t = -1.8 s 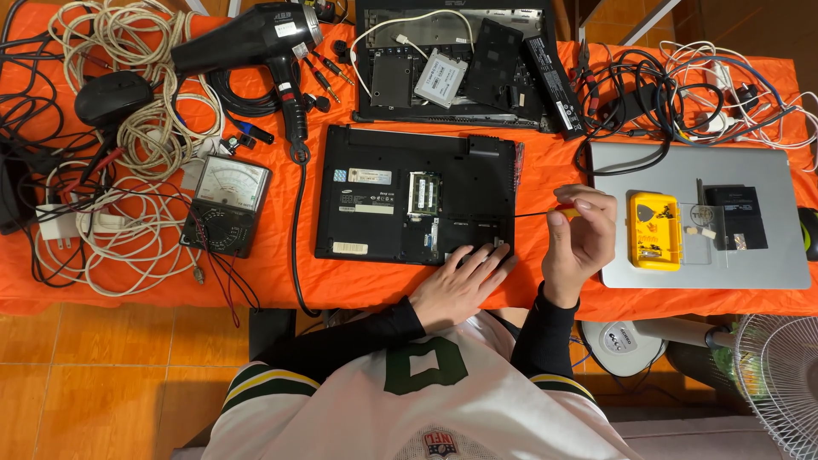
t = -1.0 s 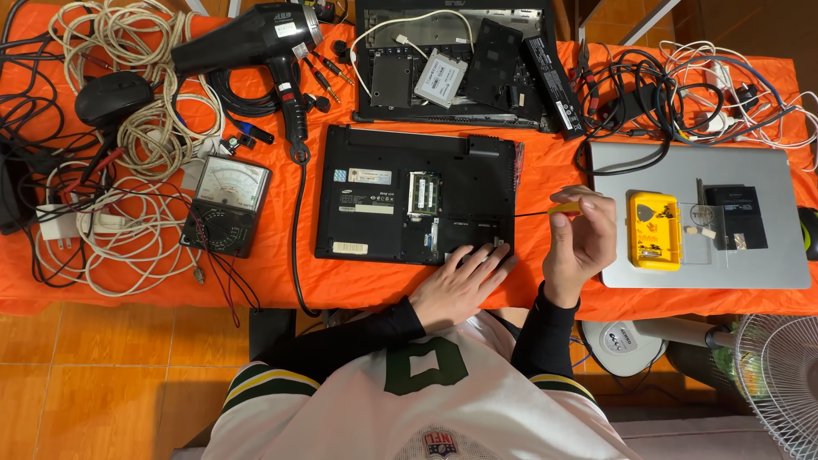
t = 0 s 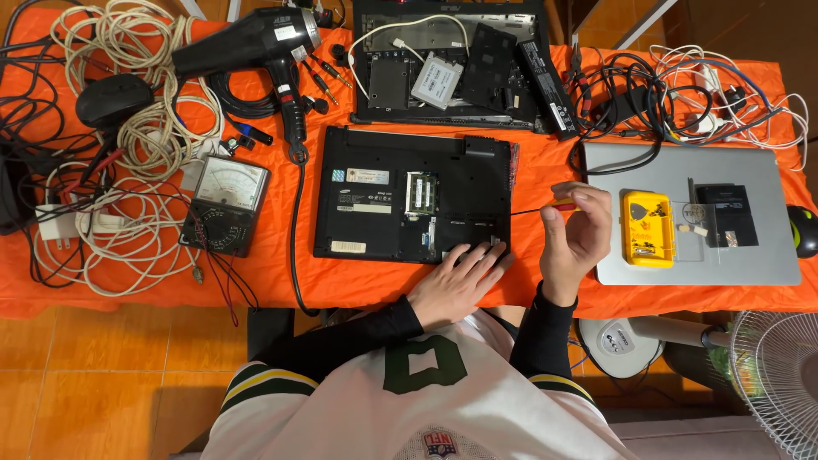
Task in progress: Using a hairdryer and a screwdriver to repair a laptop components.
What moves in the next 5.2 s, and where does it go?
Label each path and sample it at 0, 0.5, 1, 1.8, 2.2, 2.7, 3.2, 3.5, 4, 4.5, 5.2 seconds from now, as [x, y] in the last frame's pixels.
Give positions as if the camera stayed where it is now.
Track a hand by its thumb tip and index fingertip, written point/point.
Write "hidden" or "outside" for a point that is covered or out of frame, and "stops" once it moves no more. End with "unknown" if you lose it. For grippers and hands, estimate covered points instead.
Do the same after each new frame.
right hand: [543, 207]/[573, 193] [538, 206]/[562, 188] [545, 205]/[561, 188] [537, 198]/[563, 176] [545, 197]/[575, 178] [552, 201]/[580, 181] [552, 201]/[581, 185] stops

